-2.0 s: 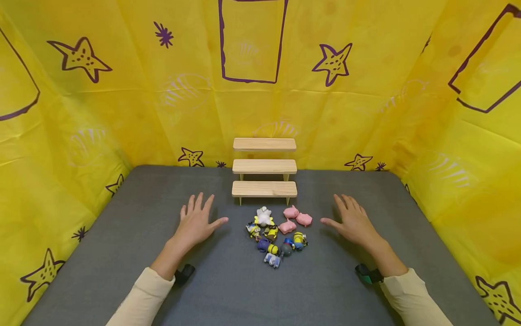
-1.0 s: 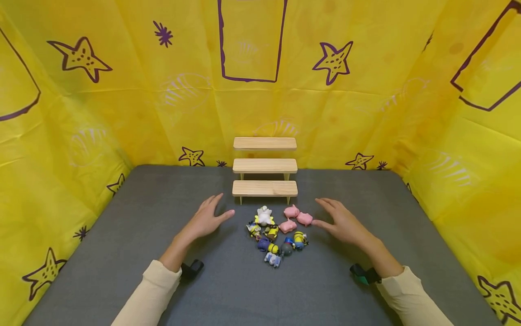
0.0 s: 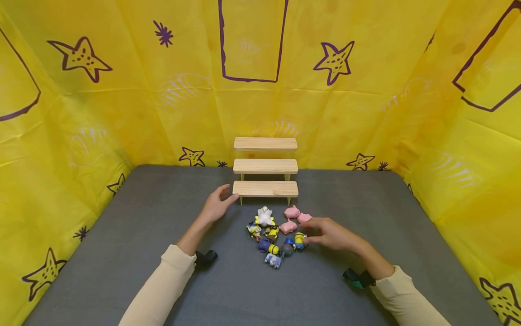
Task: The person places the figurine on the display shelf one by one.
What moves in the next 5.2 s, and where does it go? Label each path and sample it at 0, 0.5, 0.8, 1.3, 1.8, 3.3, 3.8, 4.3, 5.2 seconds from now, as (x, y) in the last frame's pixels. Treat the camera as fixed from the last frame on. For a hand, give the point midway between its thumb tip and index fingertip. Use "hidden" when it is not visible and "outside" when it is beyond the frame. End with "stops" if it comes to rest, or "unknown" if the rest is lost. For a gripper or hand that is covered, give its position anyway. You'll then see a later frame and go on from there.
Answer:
yellow minion figurine: (300, 240) (300, 240) (301, 241) (303, 243) (303, 243) (296, 197) (285, 187) (272, 178) (247, 177)
right hand: (299, 238) (298, 241) (298, 242) (299, 248) (297, 245) (293, 200) (281, 189) (267, 181) (242, 177)

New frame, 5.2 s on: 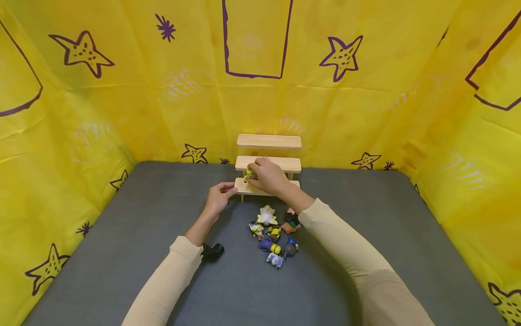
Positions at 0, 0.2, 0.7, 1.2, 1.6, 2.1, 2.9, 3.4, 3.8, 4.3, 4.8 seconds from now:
right hand: (245, 175) (242, 177) (239, 177) (239, 177) (240, 177) (243, 177) (257, 191) (271, 212) (279, 231) (282, 250) (284, 252)

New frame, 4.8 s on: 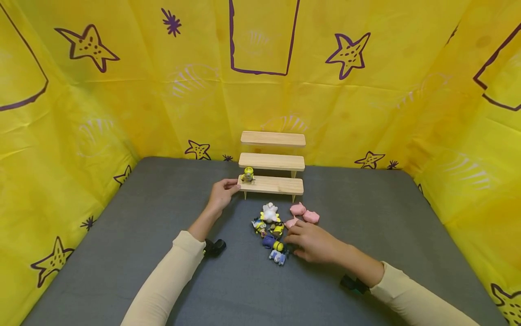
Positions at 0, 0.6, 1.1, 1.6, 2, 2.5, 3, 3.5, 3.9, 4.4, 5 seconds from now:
gray and blue figurine: hidden hidden hidden hidden (297, 233) (298, 218) (300, 211) (302, 198) (301, 192) (296, 182) (288, 172)
right hand: (287, 250) (287, 250) (288, 249) (290, 245) (291, 237) (294, 222) (298, 213) (301, 200) (302, 190) (295, 181) (287, 170)

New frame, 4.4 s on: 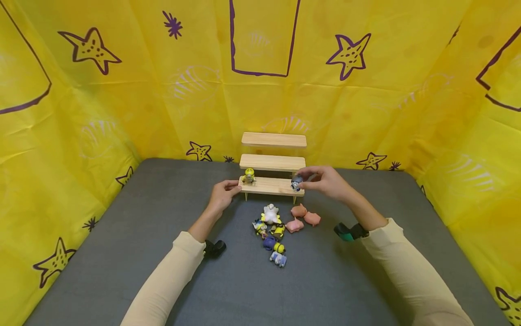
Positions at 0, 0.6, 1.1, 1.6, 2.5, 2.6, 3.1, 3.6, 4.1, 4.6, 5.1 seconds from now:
gray and blue figurine: (296, 183) (289, 173) (282, 169) (277, 170) (266, 178) stops
right hand: (296, 182) (288, 171) (282, 167) (275, 169) (264, 175) (264, 175) (263, 175) (264, 175) (273, 178) (272, 190) (269, 206)

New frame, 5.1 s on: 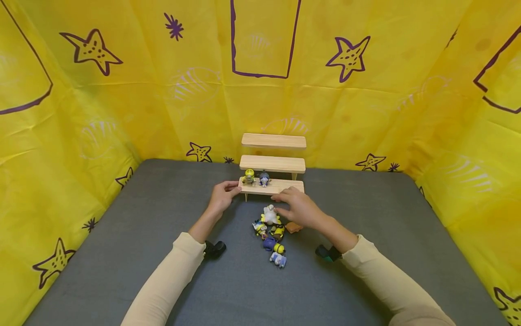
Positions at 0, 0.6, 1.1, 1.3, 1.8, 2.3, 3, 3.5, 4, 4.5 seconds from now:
white and yellow figurine: (270, 215) (270, 215) (268, 215) (268, 214) (267, 214) (268, 215) (268, 217) (270, 218) (277, 205) (284, 190)
right hand: (269, 206) (267, 217) (266, 221) (266, 221) (265, 221) (265, 220) (264, 222) (264, 220) (274, 207) (282, 192)

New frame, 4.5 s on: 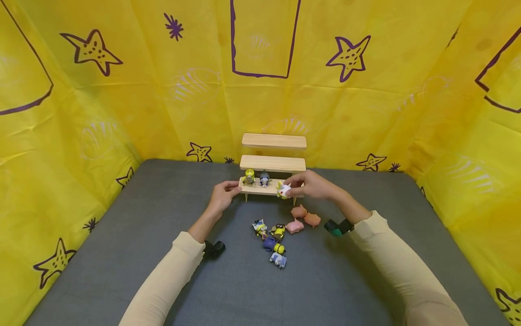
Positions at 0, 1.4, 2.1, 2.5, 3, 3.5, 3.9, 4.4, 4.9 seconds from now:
white and yellow figurine: (284, 190) (282, 179) stops
right hand: (282, 192) (281, 179) (282, 173) (283, 173) (283, 173) (289, 169) (297, 170) (297, 182) (286, 201)

